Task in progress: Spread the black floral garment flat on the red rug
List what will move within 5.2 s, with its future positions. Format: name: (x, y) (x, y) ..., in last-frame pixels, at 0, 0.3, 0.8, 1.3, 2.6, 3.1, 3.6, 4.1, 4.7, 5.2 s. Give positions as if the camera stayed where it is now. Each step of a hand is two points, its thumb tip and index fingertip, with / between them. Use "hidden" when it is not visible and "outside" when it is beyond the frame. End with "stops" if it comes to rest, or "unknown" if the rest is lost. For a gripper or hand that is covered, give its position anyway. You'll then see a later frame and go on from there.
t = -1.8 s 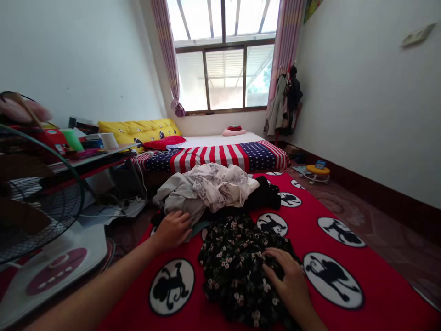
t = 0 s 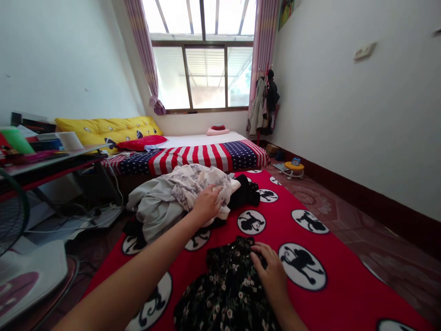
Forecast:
black floral garment: (224, 290) (231, 269) (233, 264) (229, 268) (227, 306) (205, 312) (220, 305) (222, 278) (220, 287) (215, 315)
white floral garment: (203, 187) (202, 188) (202, 189) (203, 188) (202, 200) (202, 200) (202, 198) (203, 196) (205, 194) (210, 193)
left hand: (221, 200)/(223, 187) (235, 194)/(232, 182) (247, 196)/(244, 180) (248, 205)/(248, 194) (208, 255)/(215, 240) (146, 276)/(149, 265) (176, 286)/(188, 282) (177, 287)/(188, 281) (175, 285)/(188, 278) (171, 274)/(175, 270)
right hand: (254, 252)/(251, 249) (253, 254)/(250, 251) (253, 253)/(250, 251) (253, 253)/(251, 251) (271, 247)/(270, 241) (267, 250)/(264, 246) (209, 246)/(210, 227) unknown

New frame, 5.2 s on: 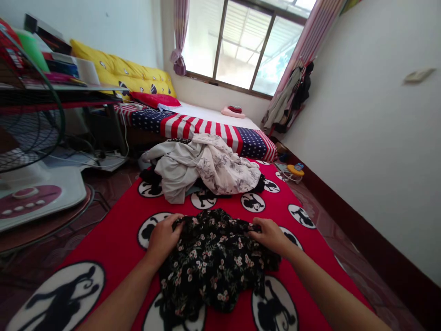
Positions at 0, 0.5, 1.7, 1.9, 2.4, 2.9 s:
black floral garment: (215, 257) (229, 253) (255, 246) (259, 268) (256, 272) (229, 275)
left hand: (184, 221)/(186, 219) (173, 208)/(172, 210) (212, 306)/(223, 280) (227, 275)/(233, 266) (234, 240)/(245, 226) (167, 258)/(146, 278)
right hand: (251, 233)/(255, 234) (294, 246)/(291, 243) (319, 222)/(318, 211) (334, 253)/(333, 248) (291, 260)/(305, 245) (290, 259)/(283, 241)

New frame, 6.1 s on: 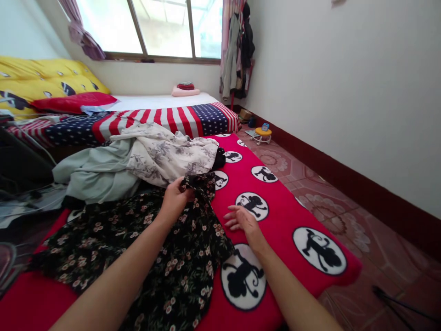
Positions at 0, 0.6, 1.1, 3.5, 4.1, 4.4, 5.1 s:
black floral garment: (162, 253) (183, 223) (207, 225) (178, 261) (193, 251) (196, 246) (192, 248)
left hand: (197, 188)/(195, 185) (228, 152)/(227, 149) (233, 209)/(239, 201) unknown
right hand: (235, 212)/(229, 208) (256, 216)/(257, 218) (285, 212)/(289, 206) (230, 237)/(227, 233) (207, 202)/(206, 200) (212, 185)/(213, 177) (227, 176)/(227, 172)

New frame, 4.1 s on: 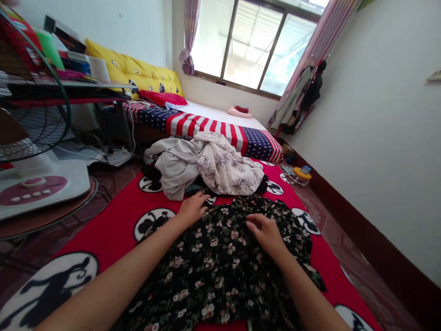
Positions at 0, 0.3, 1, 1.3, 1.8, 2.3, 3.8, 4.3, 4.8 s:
left hand: (206, 207)/(212, 199) (205, 206)/(208, 205) (202, 206)/(209, 204) (209, 209)/(207, 196) (211, 202)/(212, 187) (202, 203)/(205, 195) outside (205, 323)/outside (206, 329)/(225, 327)
right hand: (248, 223)/(246, 219) (251, 207)/(254, 199) (269, 206)/(270, 201) (260, 210)/(263, 198) (256, 202)/(259, 192) (296, 231)/(294, 223) (367, 292)/(356, 296) (325, 274)/(324, 273) (298, 321)/(298, 321)

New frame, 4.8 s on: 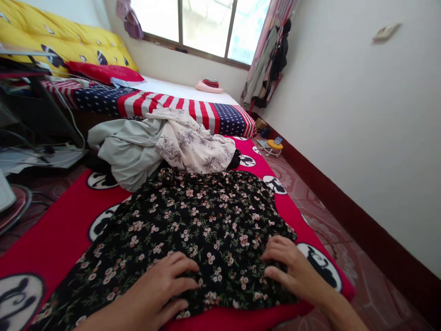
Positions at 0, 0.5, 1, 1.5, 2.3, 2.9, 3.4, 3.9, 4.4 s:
black floral garment: (193, 239) (195, 246) (196, 236) (196, 236) (196, 236) (194, 229) (195, 226) (196, 229) (194, 221)
pale grey-green garment: (127, 150) (127, 150) (127, 150) (125, 141) (126, 148) stops
left hand: (184, 299)/(202, 292) (149, 226)/(152, 205) (137, 185)/(145, 173) (118, 162)/(131, 154) (169, 190)/(176, 185) (189, 187)/(188, 174) (190, 189)/(188, 174) unknown
right hand: (266, 267)/(267, 266) (267, 243)/(262, 231) (255, 224)/(257, 224) (257, 223)/(258, 223) (253, 203)/(252, 201) (228, 166)/(228, 159) (229, 189)/(230, 177) (236, 171)/(239, 166) (237, 172)/(240, 167)

